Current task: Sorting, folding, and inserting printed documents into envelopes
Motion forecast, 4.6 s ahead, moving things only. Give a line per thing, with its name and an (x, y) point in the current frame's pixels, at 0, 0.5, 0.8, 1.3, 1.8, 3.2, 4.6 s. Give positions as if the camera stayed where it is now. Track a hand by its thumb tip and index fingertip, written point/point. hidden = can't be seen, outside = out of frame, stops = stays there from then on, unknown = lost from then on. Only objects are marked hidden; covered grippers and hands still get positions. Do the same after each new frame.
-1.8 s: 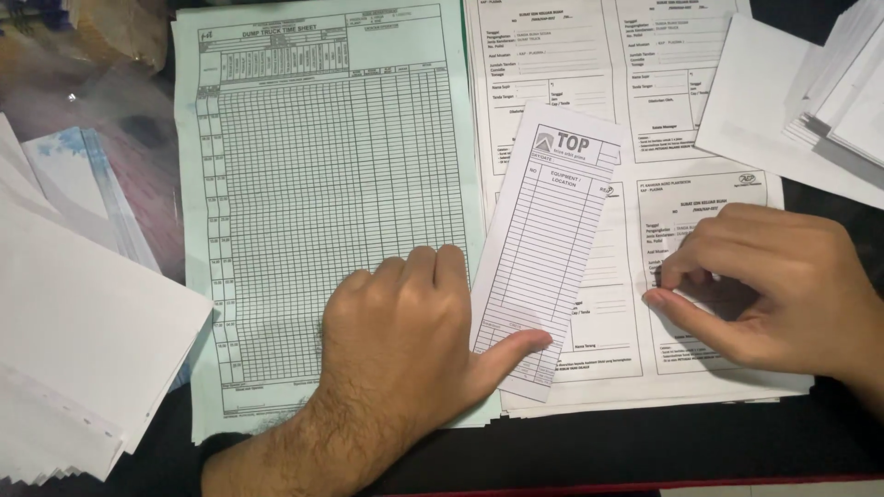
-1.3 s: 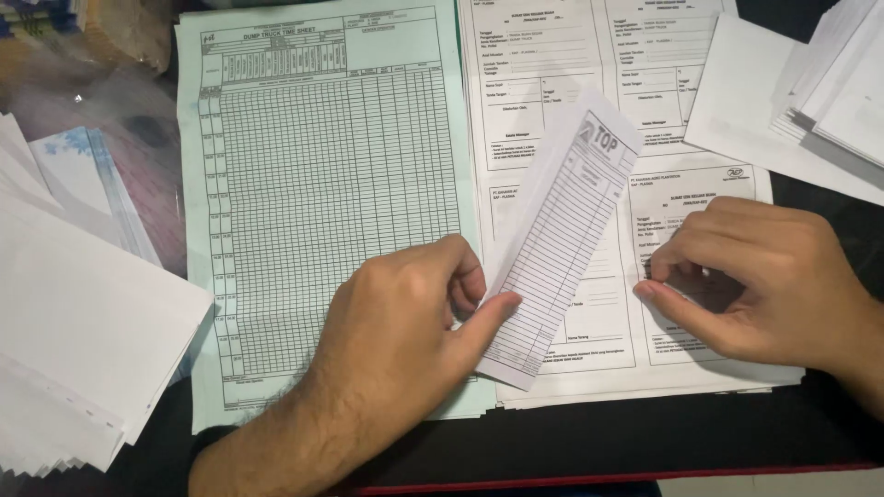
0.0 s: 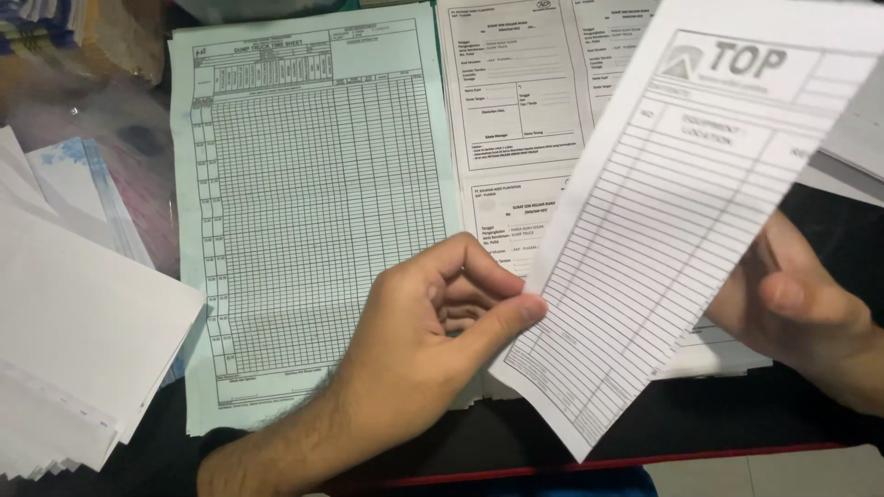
white maintenance report form: (670, 214) (566, 204) (546, 205) (529, 230) (513, 235) (493, 236) (479, 234)
left hand: (539, 310)/(517, 306) (381, 251)/(368, 195) (389, 223)/(385, 209) (353, 242)/(335, 192) (574, 438)/(588, 357) (549, 460)/(583, 362) (492, 415)/(411, 333)
right hand: (747, 277)/(664, 220) (710, 190)/(689, 145) (694, 200)/(676, 143) (671, 229)/(662, 181) (653, 244)/(659, 192) (576, 148)/(641, 120) (523, 300)/(463, 208)

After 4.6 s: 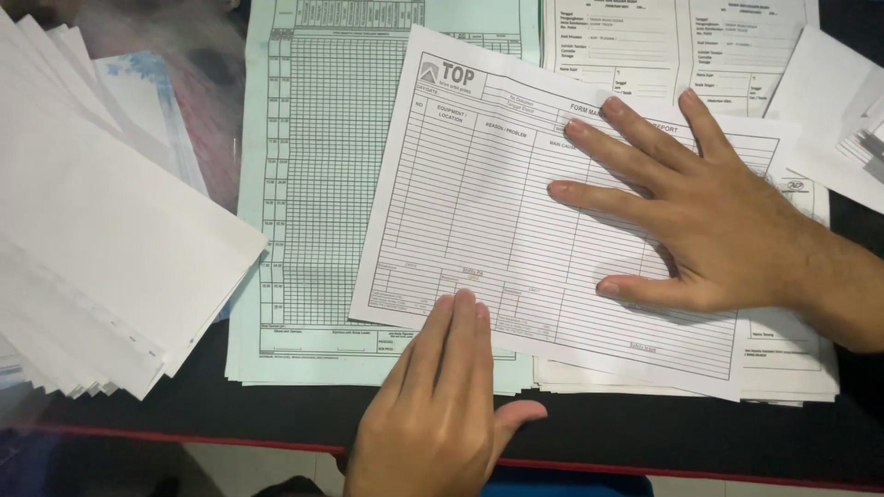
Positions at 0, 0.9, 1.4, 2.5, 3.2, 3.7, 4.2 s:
white maintenance report form: (566, 218) (557, 227) (556, 237) (558, 236) (564, 229) (572, 227) (574, 228)
left hand: (558, 403)/(482, 309) (521, 399)/(482, 322) (524, 398)/(475, 328) (453, 320)/(486, 167) (539, 283)/(529, 165) (540, 325)/(555, 155) (547, 279)/(540, 138)
right hand: (602, 293)/(554, 188) (515, 295)/(452, 226) (528, 279)/(478, 148) (538, 303)/(502, 131) (606, 335)/(579, 177) (625, 361)/(600, 194) (674, 390)/(667, 226)

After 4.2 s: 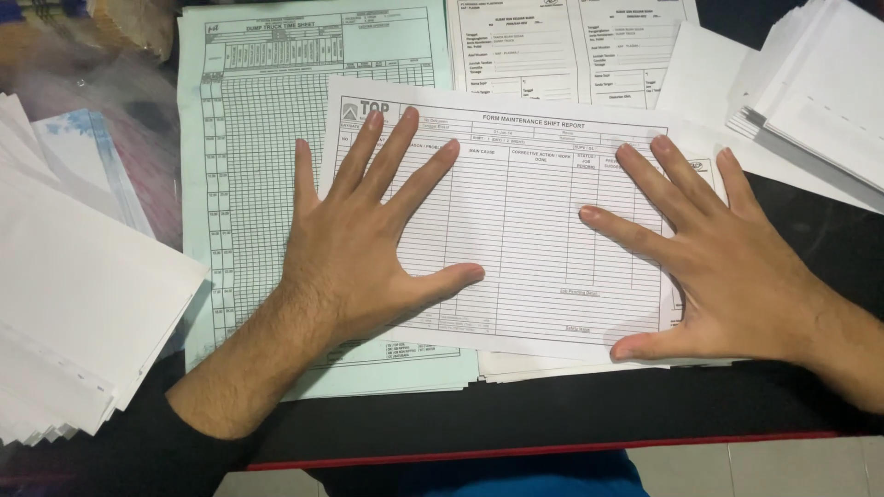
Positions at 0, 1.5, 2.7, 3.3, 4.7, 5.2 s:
white maintenance report form: (500, 221) (548, 249) (632, 176) (612, 182) (610, 186) (604, 192)
plain white envelope: (711, 94) (711, 94) (746, 72) (720, 93) stops
left hand: (479, 271)/(456, 143) (644, 391)/(654, 383) (528, 254)/(521, 284) (565, 269)/(558, 88) (540, 286)/(552, 91) (531, 286)/(557, 89)
right hand: (614, 362)/(583, 210) (754, 161)/(754, 123) (818, 126)/(788, 114) (659, 272)/(656, 219) (657, 282)/(635, 76) (665, 288)/(629, 152)

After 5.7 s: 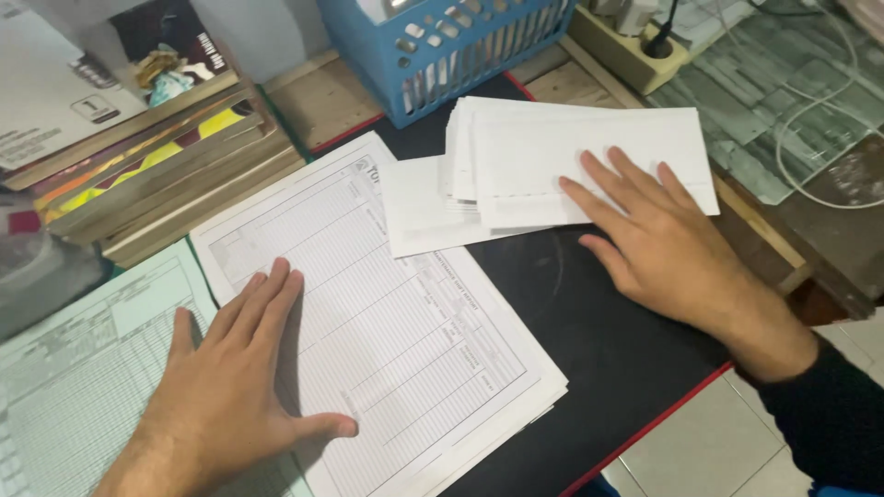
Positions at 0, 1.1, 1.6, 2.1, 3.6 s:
white envelope with dashed flap: (591, 166) (292, 381) (333, 392) (322, 381) (369, 334)
left hand: (355, 437)/(288, 274) (245, 388)/(256, 353) (253, 429)/(144, 382) (183, 450)/(79, 425) (231, 417)/(239, 446)
right hand: (587, 242)/(563, 181) (331, 481)/(296, 427) (355, 366)/(342, 352) (365, 355)/(344, 340) (371, 321)/(356, 316)

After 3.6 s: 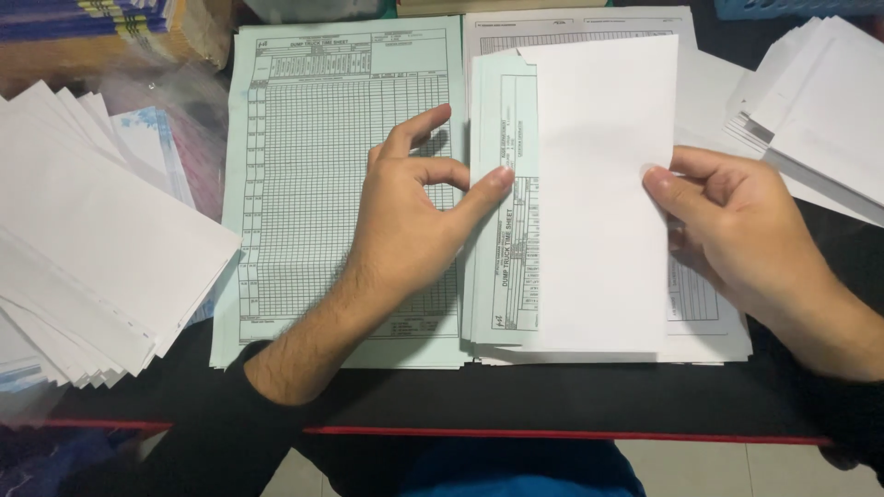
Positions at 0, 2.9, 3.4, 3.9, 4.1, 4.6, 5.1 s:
white envelope with dashed flap: (601, 197) (63, 222) (87, 229) stops
left hand: (507, 179)/(484, 211) (158, 308)/(51, 278) (150, 302)/(65, 282) (177, 269)/(97, 266) (247, 262)/(126, 204) (521, 224)/(425, 233) (512, 223)/(432, 226)

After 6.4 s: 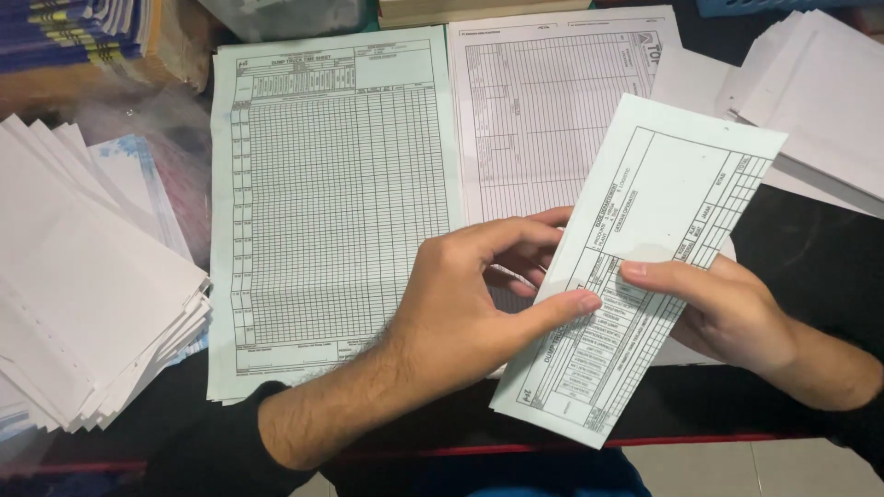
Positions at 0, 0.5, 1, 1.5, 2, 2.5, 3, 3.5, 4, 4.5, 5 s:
green time sheet: (635, 269) (637, 249) (601, 235) (528, 216) (510, 225) (508, 222) stops
left hand: (588, 309)/(578, 250) (563, 271)/(552, 238) (508, 233)/(499, 194) (319, 197)/(321, 178) (564, 326)/(577, 290) (539, 325)/(552, 336) (555, 407)/(572, 325) (549, 408)/(571, 330) (544, 415)/(569, 323) (541, 420)/(566, 323) (520, 434)/(559, 322)
right hand: (630, 274)/(576, 255) (731, 223)/(623, 226) (657, 194)/(624, 172) (680, 178)/(676, 153) (660, 204)/(657, 190) (669, 190)/(671, 165) (573, 298)/(600, 286) (574, 184)/(612, 154) (548, 154)/(576, 135) (485, 207)/(531, 180) (488, 127)/(535, 113)

